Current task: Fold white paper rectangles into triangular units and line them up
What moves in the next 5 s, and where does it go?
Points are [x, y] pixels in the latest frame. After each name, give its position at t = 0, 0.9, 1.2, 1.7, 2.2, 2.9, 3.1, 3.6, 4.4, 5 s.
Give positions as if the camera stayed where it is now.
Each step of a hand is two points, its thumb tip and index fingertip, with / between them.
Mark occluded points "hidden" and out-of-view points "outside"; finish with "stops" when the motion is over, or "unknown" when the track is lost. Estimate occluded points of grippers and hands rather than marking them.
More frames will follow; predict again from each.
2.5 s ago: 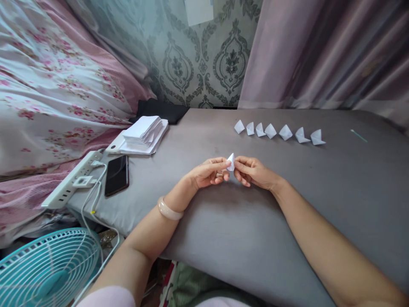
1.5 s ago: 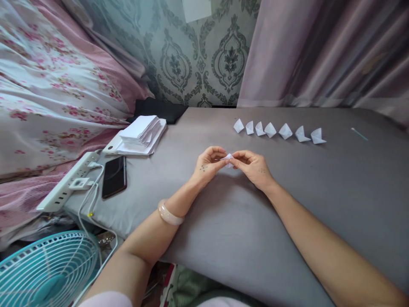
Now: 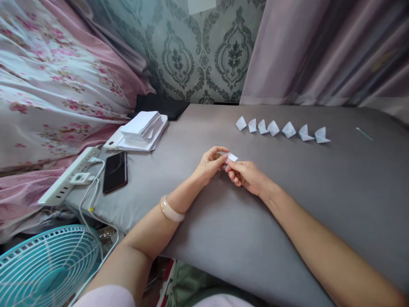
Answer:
left hand: [230, 155]/[228, 154] [232, 162]/[233, 160] [231, 162]/[233, 161] [229, 163]/[232, 162] [227, 162]/[228, 161] [224, 166]/[229, 166] [224, 170]/[227, 167] [229, 164]/[226, 162] [228, 162]/[224, 161] [225, 162]/[224, 162]
right hand: [227, 158]/[229, 171] [232, 164]/[228, 162] [233, 164]/[229, 162] [233, 164]/[230, 164] [232, 164]/[231, 164] [238, 167]/[230, 164] [240, 169]/[234, 167] [234, 166]/[234, 163] [237, 165]/[235, 155] [238, 164]/[235, 153]

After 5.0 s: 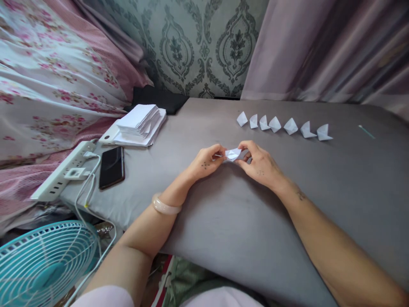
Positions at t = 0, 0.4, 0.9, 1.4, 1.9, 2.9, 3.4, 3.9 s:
left hand: [225, 158]/[225, 158] [224, 159]/[225, 160] [229, 156]/[223, 154] [229, 154]/[222, 152] [228, 154]/[222, 150] [230, 153]/[226, 160] [222, 140]/[227, 159] [230, 151]/[222, 162]
right hand: [238, 161]/[237, 149] [238, 162]/[233, 154] [235, 157]/[238, 160] [235, 156]/[238, 160] [232, 157]/[239, 152] [230, 158]/[229, 161] stops

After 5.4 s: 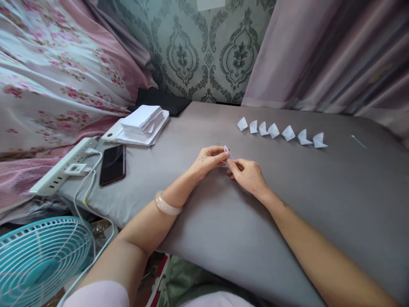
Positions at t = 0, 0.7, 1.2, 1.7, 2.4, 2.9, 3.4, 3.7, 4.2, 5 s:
folded white paper unit: [228, 154] [228, 162] [226, 159] [227, 158] [229, 160] [229, 159] [229, 162] [230, 160] [232, 161] [229, 150]
left hand: [231, 154]/[230, 152] [228, 158]/[230, 160] [225, 158]/[226, 162] [227, 159]/[231, 157] [227, 159]/[228, 158] [227, 162]/[227, 160] [226, 163]/[229, 161] [226, 160]/[229, 158] [234, 150]/[232, 152] [223, 146]/[226, 143]
right hand: [228, 161]/[226, 168] [231, 161]/[231, 172] [227, 165]/[228, 171] [231, 161]/[229, 167] [231, 161]/[230, 163] [232, 162]/[231, 164] [233, 162]/[233, 164] [235, 160]/[234, 161] [233, 155]/[235, 160] [231, 155]/[229, 158]

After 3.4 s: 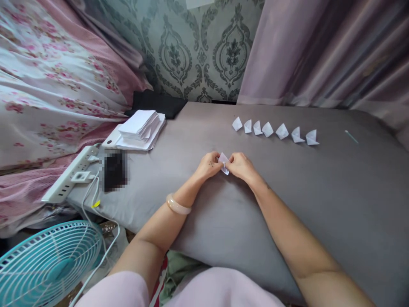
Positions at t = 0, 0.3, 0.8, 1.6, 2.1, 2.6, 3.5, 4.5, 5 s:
folded white paper unit: [224, 163] [224, 161] [225, 163] [221, 153] [219, 155] [219, 157] [213, 152] [224, 119] hidden
left hand: [220, 165]/[223, 162] [221, 162]/[224, 159] [226, 153]/[225, 155] [216, 150]/[219, 147] [214, 153]/[217, 155] [213, 154]/[213, 160] [211, 151]/[212, 156] [208, 145]/[211, 146] [209, 146]/[211, 147]
right hand: [228, 164]/[228, 165] [229, 161]/[229, 163] [227, 157]/[228, 162] [225, 158]/[223, 160] [227, 159]/[225, 164] [225, 162]/[223, 167] [220, 163]/[217, 166] [223, 127]/[223, 128] unknown

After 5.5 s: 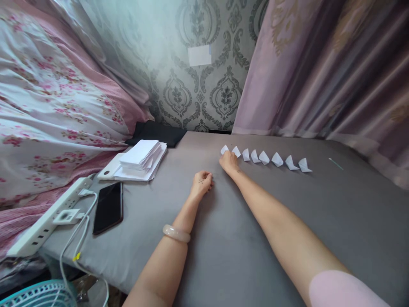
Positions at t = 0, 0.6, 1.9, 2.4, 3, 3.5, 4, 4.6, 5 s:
white paper rectangle: hidden [139, 152] [139, 152] [139, 152] [141, 150] [141, 154] [203, 147] [235, 188] [229, 193]
left hand: [210, 175]/[212, 176] [210, 175]/[212, 177] [142, 152]/[137, 153] [140, 160]/[132, 159] [142, 160]/[134, 157] [134, 153]/[136, 151] [186, 155]/[184, 150] [221, 193]/[219, 188] [221, 189]/[217, 189]

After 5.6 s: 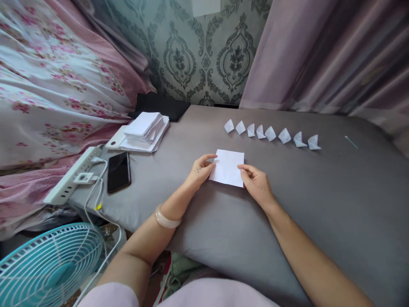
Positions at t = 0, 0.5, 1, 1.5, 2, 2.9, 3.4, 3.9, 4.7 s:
left hand: [216, 166]/[218, 158] [216, 171]/[222, 163] [221, 173]/[223, 174] [220, 166]/[217, 169] [219, 167]/[217, 171] [217, 167]/[216, 172] [218, 167]/[216, 167] [217, 178]/[226, 175] [227, 174]/[226, 171]
right hand: [240, 170]/[236, 167] [241, 174]/[238, 165] [241, 175]/[239, 173] [243, 168]/[244, 174] [241, 168]/[244, 175] [244, 168]/[244, 175] [244, 168]/[245, 169] [231, 178]/[228, 168] [242, 179]/[241, 176]

